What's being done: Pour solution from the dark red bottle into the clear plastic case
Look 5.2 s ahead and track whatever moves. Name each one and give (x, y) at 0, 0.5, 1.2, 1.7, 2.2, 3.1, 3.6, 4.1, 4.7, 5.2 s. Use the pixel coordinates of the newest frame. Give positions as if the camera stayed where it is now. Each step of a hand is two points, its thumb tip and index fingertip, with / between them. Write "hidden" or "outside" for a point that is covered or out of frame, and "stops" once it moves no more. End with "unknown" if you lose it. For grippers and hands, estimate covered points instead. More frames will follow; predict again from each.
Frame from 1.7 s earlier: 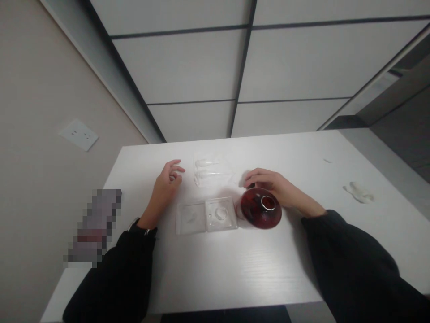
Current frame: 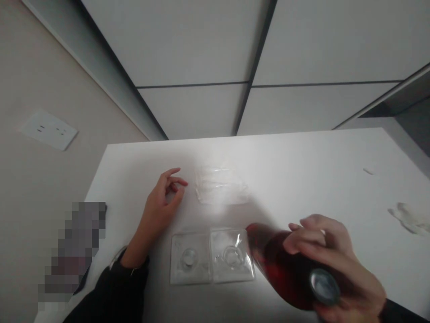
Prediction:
translucent white pump head: (212, 170) (212, 170) (212, 170) (212, 170) (194, 158) (141, 279) (181, 267) (186, 260) (186, 262) (187, 254)
left hand: (182, 189)/(180, 171) (184, 190)/(183, 172) (183, 190)/(188, 175) (194, 168)/(197, 161) (195, 169)/(188, 159) (139, 293)/(164, 231) (186, 285)/(198, 255) (187, 276)/(198, 264) (192, 280)/(188, 248) (196, 265)/(193, 242)

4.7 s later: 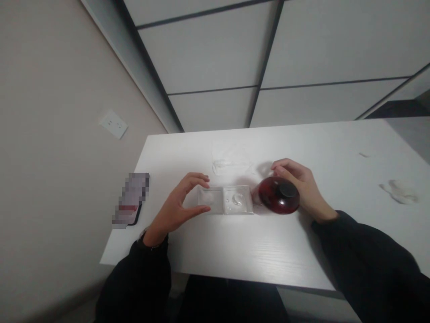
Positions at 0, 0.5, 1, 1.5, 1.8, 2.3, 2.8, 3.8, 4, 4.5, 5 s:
left hand: (211, 208)/(208, 189) (213, 202)/(211, 190) (211, 203)/(211, 192) (221, 214)/(212, 187) (220, 211)/(206, 192) (220, 211)/(205, 193) (221, 210)/(206, 195) (215, 205)/(210, 190) stops
right hand: (272, 167)/(273, 172) (274, 166)/(275, 173) (274, 166)/(275, 172) (274, 164)/(275, 171) (274, 164)/(275, 171) (274, 164)/(275, 171) (274, 165)/(275, 171) (273, 165)/(275, 172) (273, 165)/(275, 171) (277, 168)/(266, 179) (276, 168)/(263, 180)

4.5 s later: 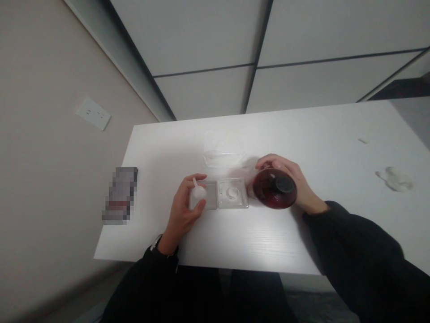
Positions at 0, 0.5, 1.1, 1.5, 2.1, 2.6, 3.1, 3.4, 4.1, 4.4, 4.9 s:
left hand: (207, 198)/(203, 188) (208, 199)/(200, 187) (207, 201)/(206, 186) (205, 201)/(207, 188) (209, 202)/(202, 188) (206, 198)/(200, 188) (207, 198)/(195, 192) (200, 199)/(203, 188) (206, 199)/(196, 192) (208, 200)/(199, 190) (205, 198)/(202, 190)

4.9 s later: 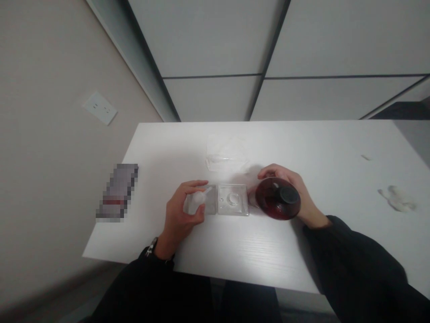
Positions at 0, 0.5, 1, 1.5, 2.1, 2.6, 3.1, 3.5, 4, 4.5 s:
translucent white pump head: (221, 160) (221, 160) (221, 160) (221, 160) (221, 160) (205, 155) (213, 181) (218, 183) (232, 192) (233, 196)
left hand: (204, 202)/(202, 193) (208, 201)/(201, 195) (211, 201)/(200, 193) (210, 201)/(205, 193) (207, 148)/(209, 146) (213, 156)/(209, 152) (214, 189)/(217, 175) (224, 197)/(228, 178) (238, 203)/(247, 190) (237, 204)/(241, 196)
right hand: (274, 169)/(260, 180) (276, 169)/(259, 180) (277, 169)/(260, 180) (277, 168)/(259, 180) (281, 165)/(262, 178) (277, 164)/(262, 178) (276, 162)/(264, 174) stops

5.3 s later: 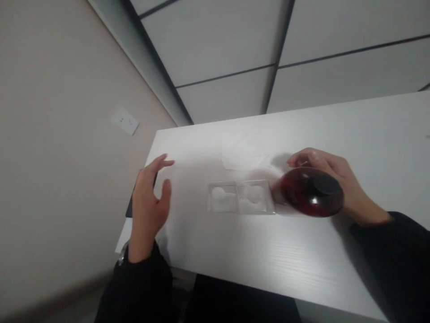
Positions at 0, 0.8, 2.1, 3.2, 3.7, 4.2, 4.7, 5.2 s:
left hand: (167, 183)/(165, 158) (231, 227)/(206, 170) (246, 205)/(237, 140) (250, 186)/(248, 167) (250, 188)/(248, 169) (244, 202)/(237, 144) (238, 201)/(236, 142) (238, 203)/(239, 149)
right hand: (306, 149)/(291, 167) (313, 143)/(301, 158) (245, 192)/(251, 172) unknown

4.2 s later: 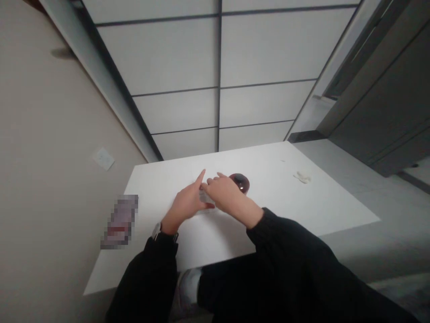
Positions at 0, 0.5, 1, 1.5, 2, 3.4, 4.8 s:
left hand: (212, 205)/(203, 169) (208, 206)/(202, 167) (208, 207)/(204, 171) (208, 206)/(204, 171) (210, 207)/(206, 171) (236, 182)/(241, 172) (243, 182)/(238, 176)
right hand: (211, 194)/(204, 186) (210, 193)/(204, 192) (211, 193)/(205, 191) (213, 190)/(206, 186) (214, 193)/(210, 193) (230, 200)/(230, 176) (230, 201)/(229, 177)

